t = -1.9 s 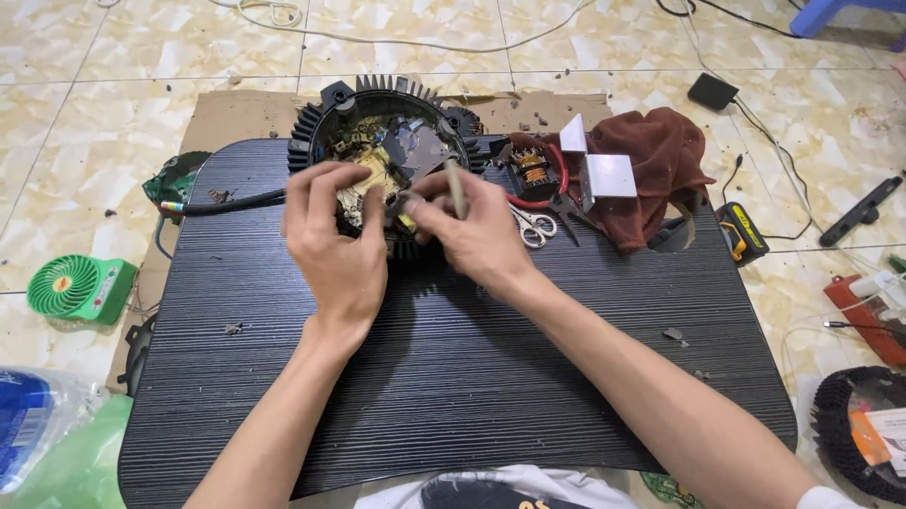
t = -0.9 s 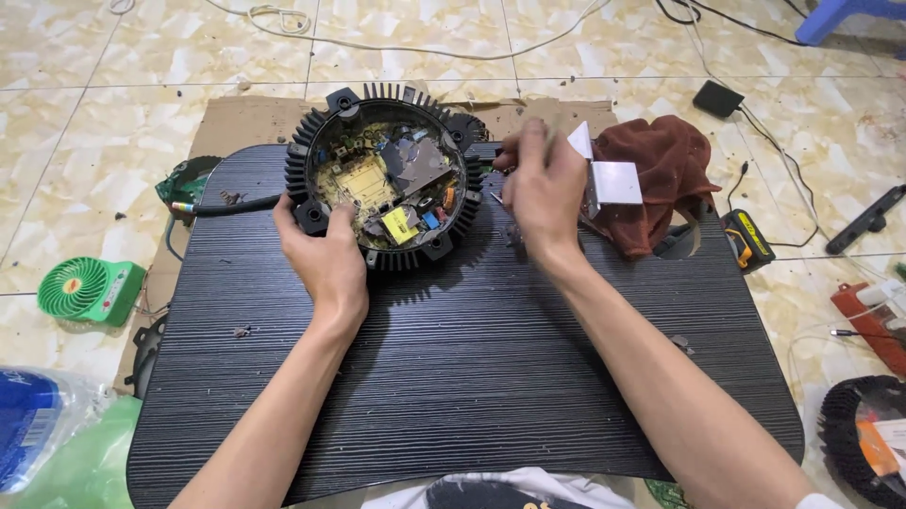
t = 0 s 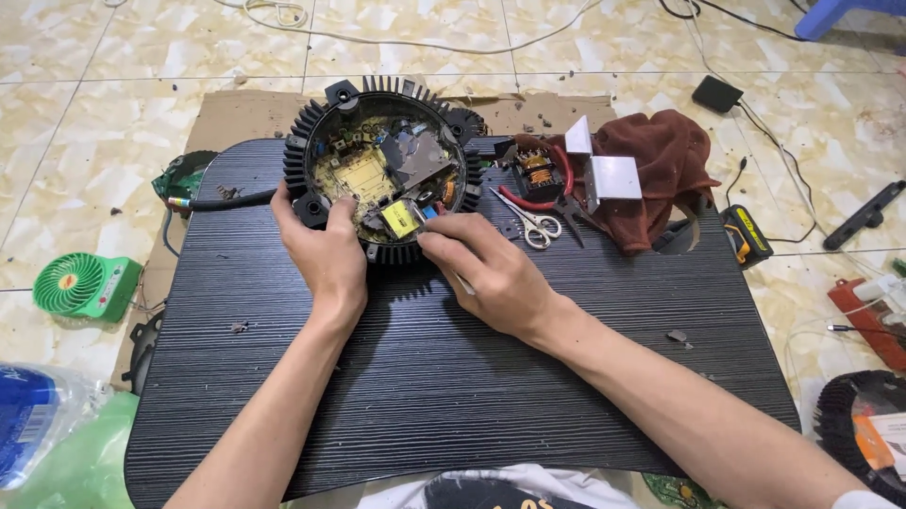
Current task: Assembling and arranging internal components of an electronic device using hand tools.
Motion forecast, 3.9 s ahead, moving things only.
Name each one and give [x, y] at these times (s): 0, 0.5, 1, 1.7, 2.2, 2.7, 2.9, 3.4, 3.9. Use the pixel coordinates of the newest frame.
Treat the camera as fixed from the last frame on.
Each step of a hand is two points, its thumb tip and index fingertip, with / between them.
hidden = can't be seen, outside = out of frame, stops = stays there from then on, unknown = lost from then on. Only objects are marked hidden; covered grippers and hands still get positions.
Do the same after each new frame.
round black finned housing with circuit board: [384, 168] [384, 169] [383, 169] [386, 171] [386, 169] [385, 171] [388, 174] [405, 188] [415, 208]
metal tweezers: [450, 263] [449, 248] [441, 239] [520, 157] [487, 183] [457, 216] [470, 203] [491, 192] [502, 194]
left hand: [349, 203]/[292, 180] [350, 203]/[288, 179] [354, 205]/[293, 177] [351, 207]/[291, 185] [357, 205]/[296, 178] [356, 222]/[290, 190] [372, 224]/[288, 186] [385, 232]/[312, 188] [333, 180]/[331, 195]
right hand: [432, 248]/[415, 240] [436, 235]/[421, 227] [428, 228]/[412, 221] [499, 146]/[492, 128] [461, 186]/[470, 173] [431, 210]/[425, 208] [440, 199]/[440, 192] [467, 185]/[464, 173] [477, 188]/[471, 179]

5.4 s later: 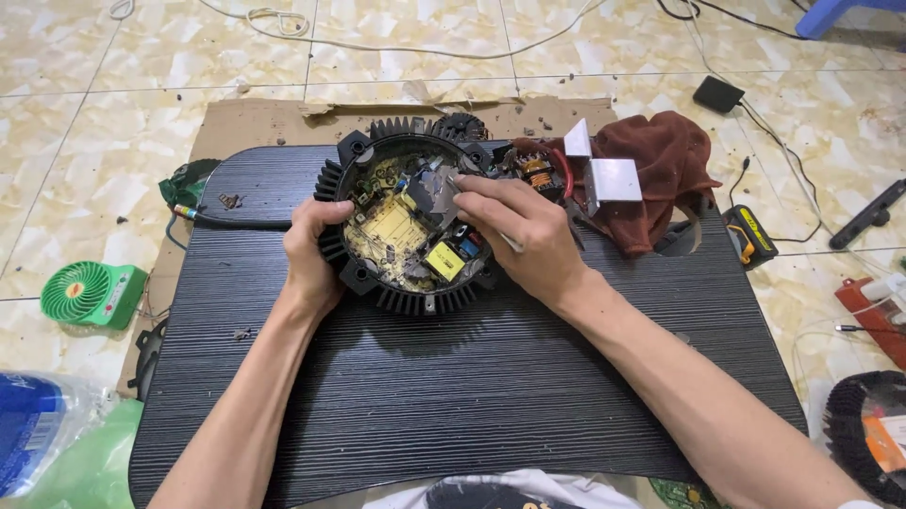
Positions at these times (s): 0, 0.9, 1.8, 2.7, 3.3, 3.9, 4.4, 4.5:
metal tweezers: [490, 219] [486, 182] [469, 184] [466, 179] [487, 177] [481, 194] stops
left hand: [351, 203]/[359, 195] [348, 201]/[356, 195] [351, 212]/[346, 223] [358, 205]/[360, 190] [354, 202]/[359, 189] [338, 201]/[349, 137] [344, 217]/[360, 148] [349, 211]/[363, 145]
right hand: [463, 206]/[452, 201] [511, 191]/[488, 168] [471, 198]/[481, 206] [478, 195]/[483, 196] [498, 189]/[499, 187] [496, 200]/[499, 200] [481, 195]/[497, 196] [480, 192]/[499, 194]

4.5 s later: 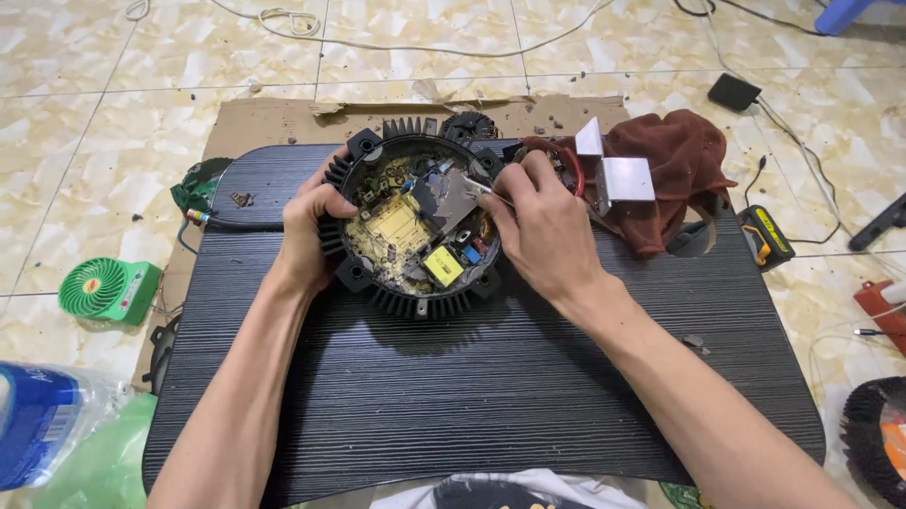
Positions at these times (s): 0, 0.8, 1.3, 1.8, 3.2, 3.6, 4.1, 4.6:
metal tweezers: [486, 191] [492, 196] [483, 187] [498, 196] [477, 183] [477, 179] [518, 165] [485, 190]
left hand: [351, 212]/[365, 146] [345, 219]/[358, 149] [346, 220]/[354, 149] [342, 219]/[353, 151] [350, 224]/[357, 153] [346, 223]/[352, 153] [340, 229]/[345, 155] [343, 222]/[343, 148]
right hand: [482, 193]/[501, 194] [499, 205]/[517, 210] [498, 190]/[513, 211] [500, 206]/[522, 211] [497, 183]/[514, 212] [498, 178]/[513, 207] [504, 166]/[528, 173] [486, 203]/[511, 206]

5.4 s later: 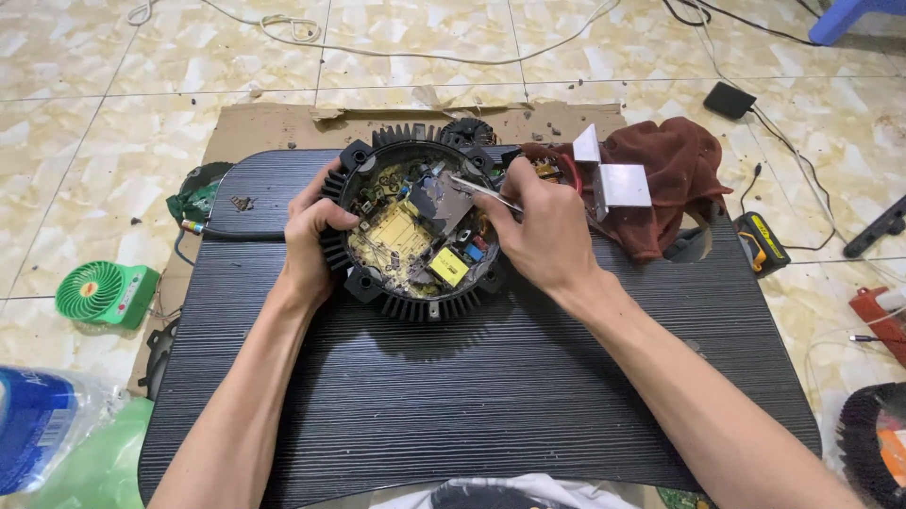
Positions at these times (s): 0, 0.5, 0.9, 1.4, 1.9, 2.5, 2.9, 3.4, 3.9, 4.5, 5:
metal tweezers: [484, 192] [470, 185] [467, 183] [465, 182] [459, 172] [511, 170] [514, 175] [511, 158] [474, 195] [468, 192] [477, 199]
left hand: [353, 223]/[357, 151] [348, 225]/[352, 156] [352, 225]/[354, 154] [352, 225]/[354, 154] [355, 228]/[355, 157] [352, 228]/[352, 154] [352, 227]/[353, 154] [350, 228]/[352, 155] [352, 225]/[354, 153] [357, 219]/[368, 152] [363, 235]/[375, 169]
right hand: [477, 197]/[504, 202] [474, 193]/[499, 204] [477, 187]/[496, 199] [482, 184]/[496, 207] [479, 174]/[494, 203] [519, 180]/[537, 186] [513, 181]/[515, 174] [516, 158]/[519, 156] [493, 209]/[493, 203] [483, 201]/[496, 209] [469, 210]/[488, 216]

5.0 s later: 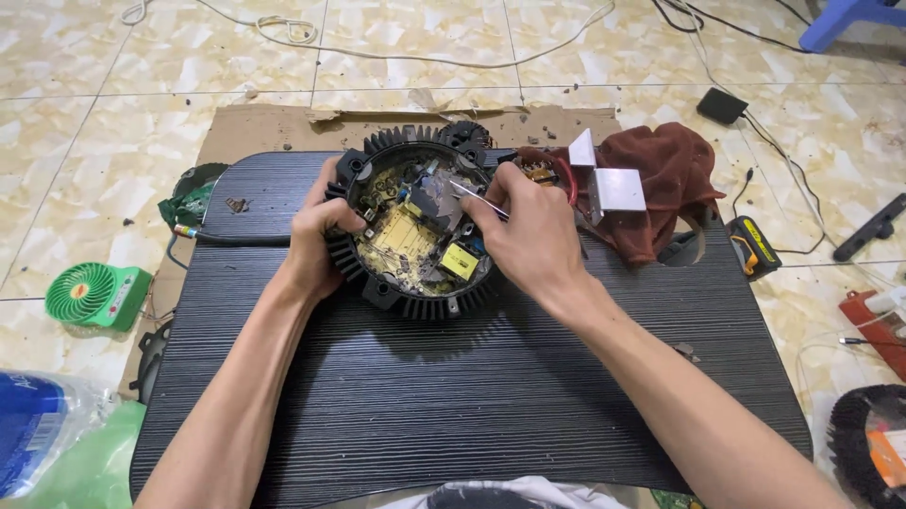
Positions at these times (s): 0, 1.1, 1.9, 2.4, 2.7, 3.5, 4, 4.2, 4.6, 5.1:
metal tweezers: [476, 197] [455, 185] [476, 156] [530, 166] [497, 166] [488, 185] [471, 182] [470, 186] [470, 187] [480, 191]
left hand: [361, 231]/[374, 164] [363, 222]/[346, 154] [365, 220]/[341, 150] [364, 222]/[339, 152] [364, 222]/[346, 152] [349, 202]/[359, 170] [318, 194]/[347, 194] [349, 175]/[340, 186] [347, 181]/[366, 163] [370, 185]/[402, 143]
right hand: [468, 207]/[487, 213] [472, 193]/[480, 213] [487, 167]/[489, 189] [522, 179]/[514, 160] [508, 187]/[508, 184] [498, 206]/[506, 209] [478, 201]/[487, 206] [476, 204]/[487, 214] [478, 204]/[492, 207] [488, 210]/[508, 210]

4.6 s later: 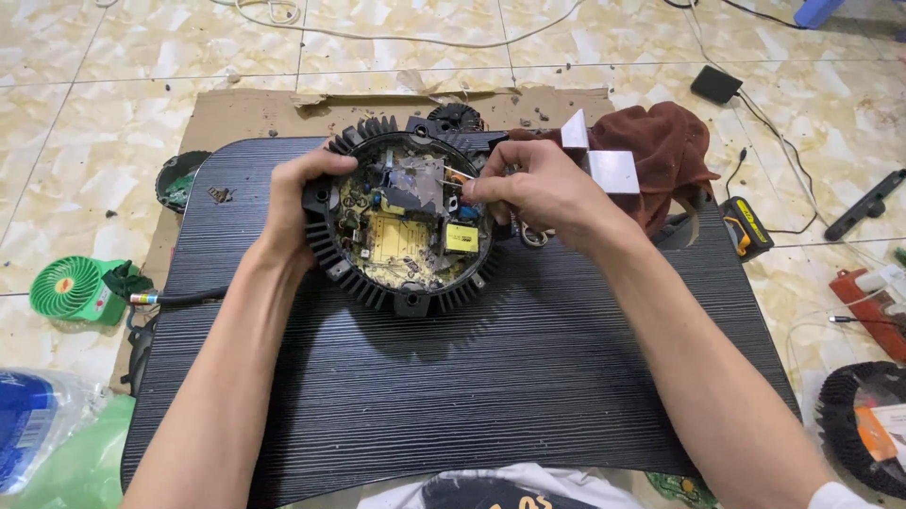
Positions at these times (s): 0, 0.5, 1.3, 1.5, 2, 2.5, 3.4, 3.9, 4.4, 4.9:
round black finned housing with circuit board: [405, 216] [413, 225] [421, 225] [423, 221] [420, 221] stops
metal tweezers: [459, 177] [469, 181] [470, 187] [465, 183] [462, 181] [443, 171] [501, 140] [489, 139] [509, 117] [510, 140]
left hand: [333, 173]/[354, 154] [356, 176]/[389, 133] [362, 196]/[371, 175] [363, 197]/[370, 177] [358, 199]/[363, 180] [352, 199]/[362, 176] [350, 204]/[363, 181] [350, 204]/[368, 179] [350, 202]/[367, 174] [347, 201]/[361, 174]
right hand: [467, 194]/[481, 197] [477, 199]/[498, 200] [468, 198]/[480, 200] [464, 196]/[479, 197] [464, 185]/[474, 188] [460, 175]/[463, 187] [501, 157]/[485, 137] [502, 157]/[481, 137] [506, 133]/[501, 128] [517, 157]/[507, 151]

